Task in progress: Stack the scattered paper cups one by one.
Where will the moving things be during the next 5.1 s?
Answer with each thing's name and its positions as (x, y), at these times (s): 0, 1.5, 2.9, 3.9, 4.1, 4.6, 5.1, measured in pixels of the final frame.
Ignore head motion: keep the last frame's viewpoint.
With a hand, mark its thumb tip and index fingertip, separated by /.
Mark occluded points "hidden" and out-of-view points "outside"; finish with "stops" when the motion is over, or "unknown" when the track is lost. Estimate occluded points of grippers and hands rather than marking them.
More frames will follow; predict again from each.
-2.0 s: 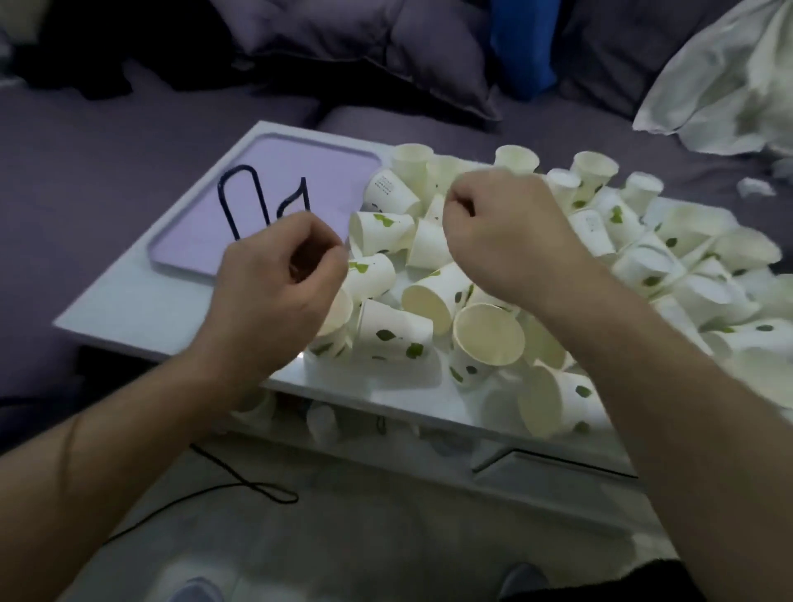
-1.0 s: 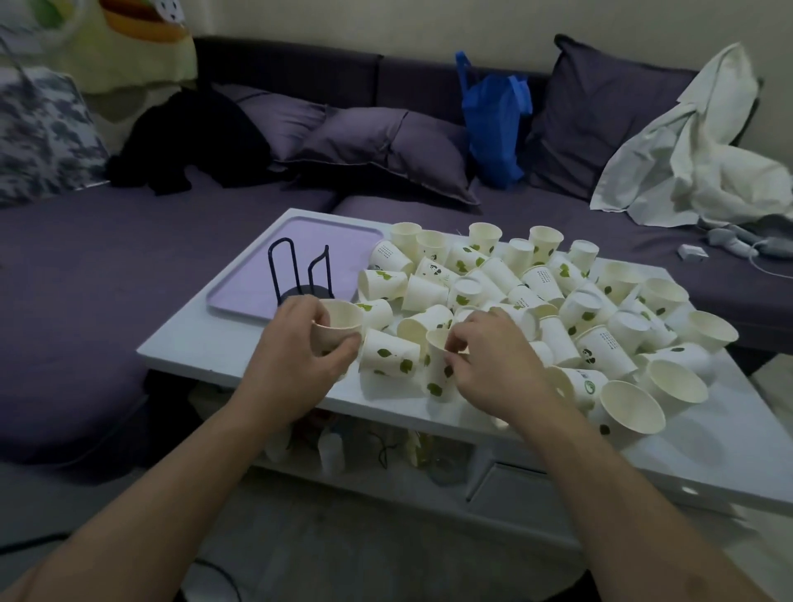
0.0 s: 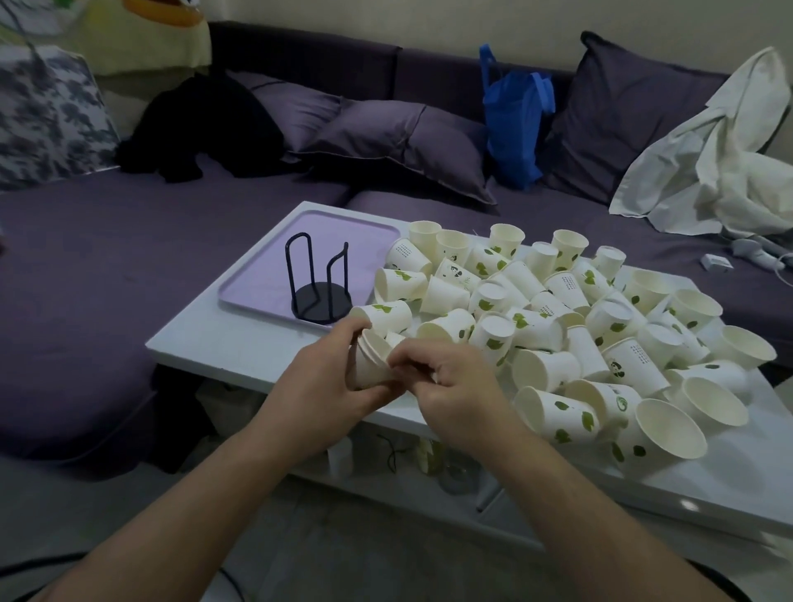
white paper cup with green leaves: (364, 362) (381, 363) (392, 368) (401, 367) (403, 361) (412, 366) (427, 358)
white paper cup with green leaves: (491, 340) (491, 340) (488, 320) (415, 353) (415, 349) stops
left hand: (406, 389)/(380, 322) (420, 394)/(392, 319) (421, 398)/(397, 325) (431, 394)/(408, 330) (427, 387)/(402, 319) (392, 392)/(393, 337) (385, 313)/(374, 312)
right hand: (402, 370)/(388, 377) (418, 339)/(411, 333) (482, 334)/(504, 314) (413, 361)/(417, 317) (411, 370)/(415, 316) (431, 377)/(423, 307) (469, 355)/(437, 301)

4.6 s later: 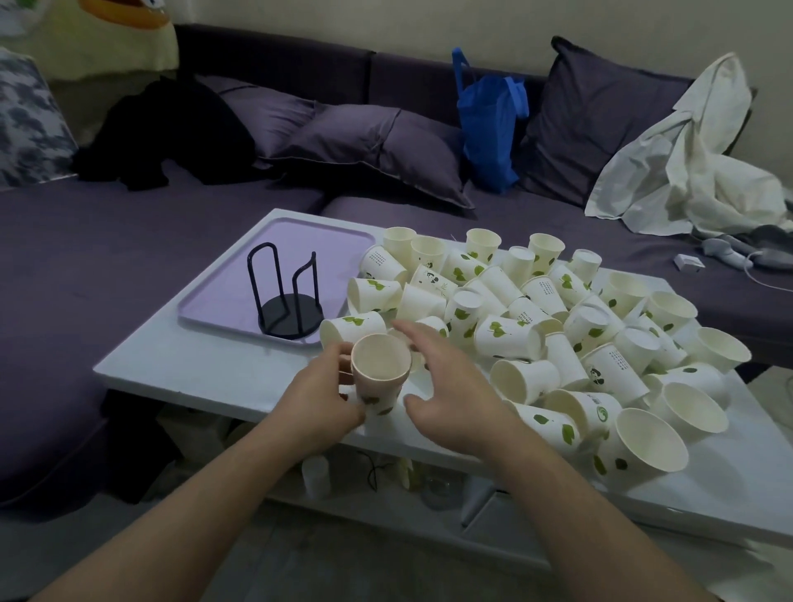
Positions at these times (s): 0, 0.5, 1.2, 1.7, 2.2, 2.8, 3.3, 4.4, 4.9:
white paper cup with green leaves: (379, 387) (398, 374) stops
white paper cup with green leaves: (353, 329) (361, 326) (366, 315) (386, 351) (387, 347) hidden hidden hidden hidden
white paper cup with green leaves: (429, 331) (429, 331) (432, 332) (458, 323) (420, 301) (402, 338) stops
white paper cup with green leaves: (545, 428) (545, 428) (545, 428) (545, 428) (545, 428) (545, 428) (555, 459) (514, 442) (405, 291)
white paper cup with green leaves: (639, 448) (639, 448) (639, 448) (639, 448) (639, 448) (639, 448) (639, 448) (646, 456) (520, 353)
left hand: (364, 411)/(364, 352) (355, 326)/(344, 325) (370, 320)/(364, 319) (403, 379)/(393, 366) (405, 381)/(372, 308) (417, 370)/(382, 303) (482, 429)/(484, 408) (496, 416)/(462, 353) (412, 301)/(377, 247)
right hand: (404, 395)/(393, 320) (445, 368)/(410, 312) (433, 356)/(436, 302) (438, 342)/(464, 290) (411, 314)/(438, 268) (413, 335)/(422, 295) (536, 439)/(510, 381) (639, 459)/(647, 429) (507, 337)/(514, 296)

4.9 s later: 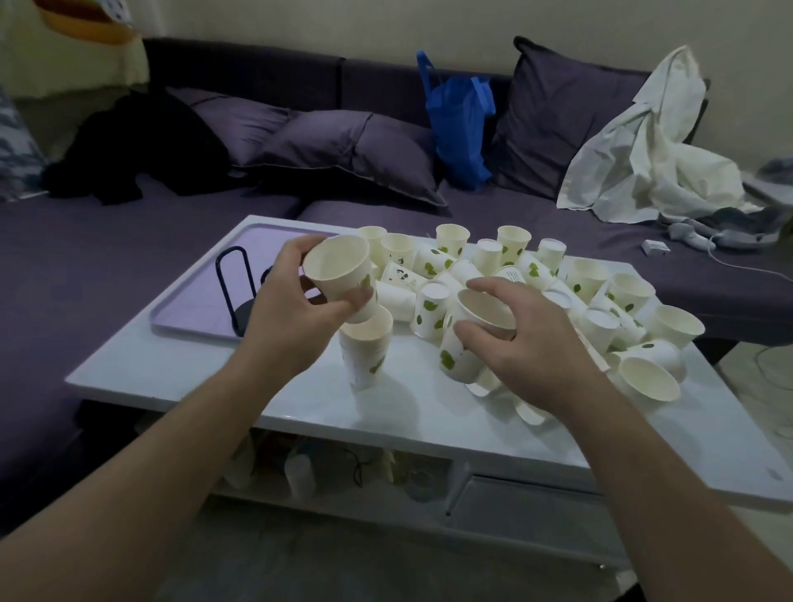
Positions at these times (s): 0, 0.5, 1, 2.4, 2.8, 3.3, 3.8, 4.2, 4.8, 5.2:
white paper cup with green leaves: (343, 276) (359, 324) hidden hidden hidden hidden hidden hidden hidden hidden
white paper cup with green leaves: (475, 335) (426, 285) (358, 319) (364, 319) (364, 319) hidden hidden hidden hidden hidden
white paper cup with green leaves: (344, 291) (344, 291) (344, 291) (320, 234) (356, 263) (368, 299) (373, 317) (376, 322) hidden hidden
white paper cup with green leaves: (431, 309) (431, 309) (431, 309) (453, 271) (515, 268) (539, 308) (526, 305) (538, 297) (387, 272) (366, 312)
left hand: (368, 291)/(334, 242) (383, 349)/(353, 284) (363, 358)/(336, 299) (307, 238)/(300, 233) (338, 288)/(334, 276) (356, 323)/(353, 310) (370, 347)/(368, 302) (507, 428)/(505, 406) (415, 290)/(379, 248) (390, 329)/(354, 271)
right hand: (459, 320)/(467, 281) (413, 275)/(433, 239) (340, 324)/(358, 275) (472, 261)/(487, 256) (532, 289)/(526, 293) (560, 331)/(548, 313) (551, 329)/(539, 310) (558, 324)/(544, 307) (473, 326)/(460, 300) (481, 333)/(467, 309)

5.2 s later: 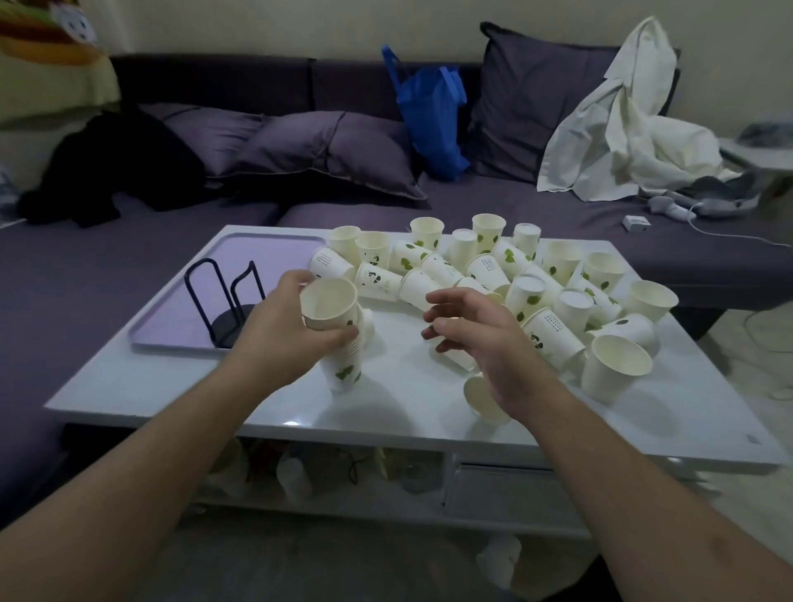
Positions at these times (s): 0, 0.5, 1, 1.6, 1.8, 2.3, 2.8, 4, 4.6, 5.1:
white paper cup with green logo: (498, 560) (498, 560) (498, 560) (446, 594) (407, 560) (361, 441) (352, 362) hidden hidden hidden
white paper cup with green logo: (487, 396) (487, 396) (487, 396) (487, 396) (487, 396) (502, 398) (461, 349) (333, 311) stops
white paper cup: (364, 325) (364, 325) (364, 325) (364, 325) (364, 325) hidden hidden hidden hidden (324, 227)
left hand: (355, 328)/(317, 273) (411, 388)/(412, 382) (423, 513)/(439, 500) (404, 561)/(430, 520) (410, 565)/(434, 514) (355, 441)/(366, 422) (389, 404)/(380, 356) (334, 352)/(320, 285) (340, 314)/(343, 307) (294, 211)/(297, 211)
right hand: (442, 325)/(430, 301) (458, 381)/(440, 379) (487, 576)/(492, 570) (470, 599)/(431, 589) (450, 579)/(391, 541) (542, 408)/(488, 362) (446, 391)/(454, 335) (333, 280)/(341, 243) (369, 324)/(349, 301) (433, 281)/(416, 263)

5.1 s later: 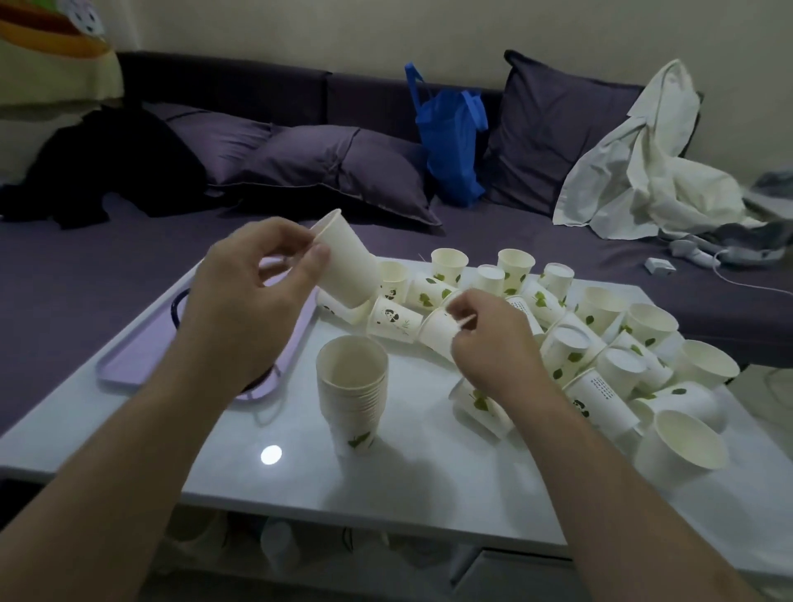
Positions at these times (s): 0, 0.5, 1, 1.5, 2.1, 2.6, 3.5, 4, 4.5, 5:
white paper cup: (343, 259) (360, 336) (355, 363) hidden hidden hidden hidden hidden hidden hidden
white paper cup with green leaves: (483, 407) (459, 401) (455, 329) (357, 345) (370, 353) (370, 353) (370, 353) hidden hidden hidden
white paper cup: (538, 393) (538, 393) (538, 393) (538, 393) (520, 396) (505, 399) (479, 447) (389, 286) (369, 352) hidden
white paper cup with panda print: (601, 402) (601, 402) (601, 402) (601, 402) (601, 402) (601, 402) (570, 409) (517, 398) (472, 319) (371, 341)
left hand: (319, 248)/(322, 248) (346, 344)/(343, 344) (371, 404)/(356, 315) (367, 397)/(341, 314) (389, 361)/(364, 292) (475, 449)/(473, 419) (528, 461)/(478, 414) (439, 329)/(395, 269) (402, 376)/(352, 309) (358, 406)/(340, 329)
right hand: (470, 334)/(449, 310) (448, 399)/(457, 370) (441, 320)/(471, 275) (350, 365)/(371, 299) (514, 367)/(524, 336) (505, 422)/(523, 381) (574, 420)/(592, 394) (501, 390)/(527, 346) (465, 312)/(493, 275) (363, 353)/(379, 287)

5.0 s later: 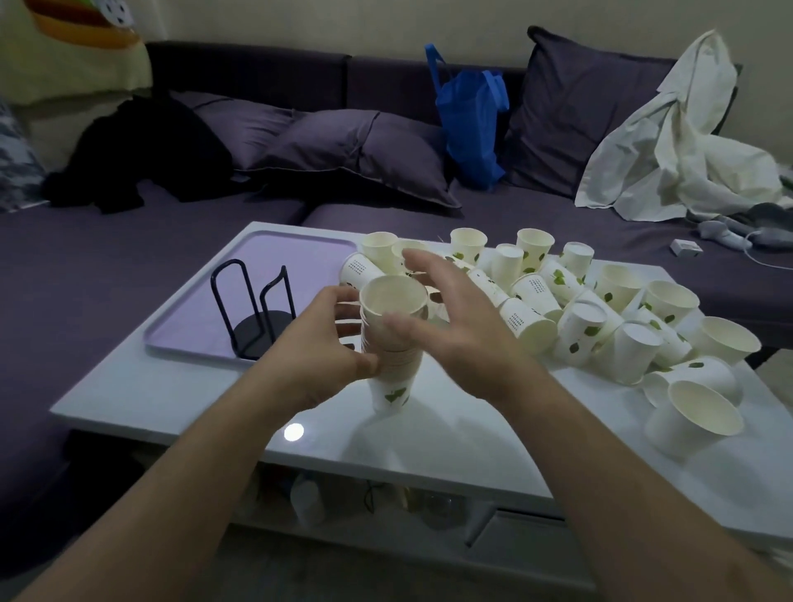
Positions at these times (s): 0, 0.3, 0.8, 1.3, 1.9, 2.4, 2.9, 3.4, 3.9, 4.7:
white paper cup with panda print: (464, 310) (464, 310) (454, 317) (406, 213) (348, 215) (391, 273) (394, 304) hidden hidden hidden
white paper cup with panda print: (413, 294) (413, 294) (413, 294) (413, 294) (431, 287) (448, 281) (455, 229) (394, 294) stops
white paper cup with panda print: (487, 287) (487, 287) (487, 287) (487, 287) (487, 287) (487, 287) (487, 287) (487, 287) (487, 287) (466, 288)
left hand: (382, 367)/(365, 297) (331, 343)/(346, 303) (370, 319)/(371, 307) (365, 220)/(361, 212) (357, 215)/(332, 191) (407, 296)/(391, 235) (412, 341)/(393, 268) (406, 326)/(383, 254) (366, 281)/(351, 260) (344, 252)/(344, 261)
right hand: (388, 313)/(402, 257) (467, 308)/(467, 277) (454, 332)/(474, 322) (405, 232)/(414, 206) (406, 311)/(417, 289) (434, 306)/(452, 280) (432, 272)/(437, 236) (436, 271)/(420, 244) (467, 303)/(491, 281) (482, 307)/(480, 271)

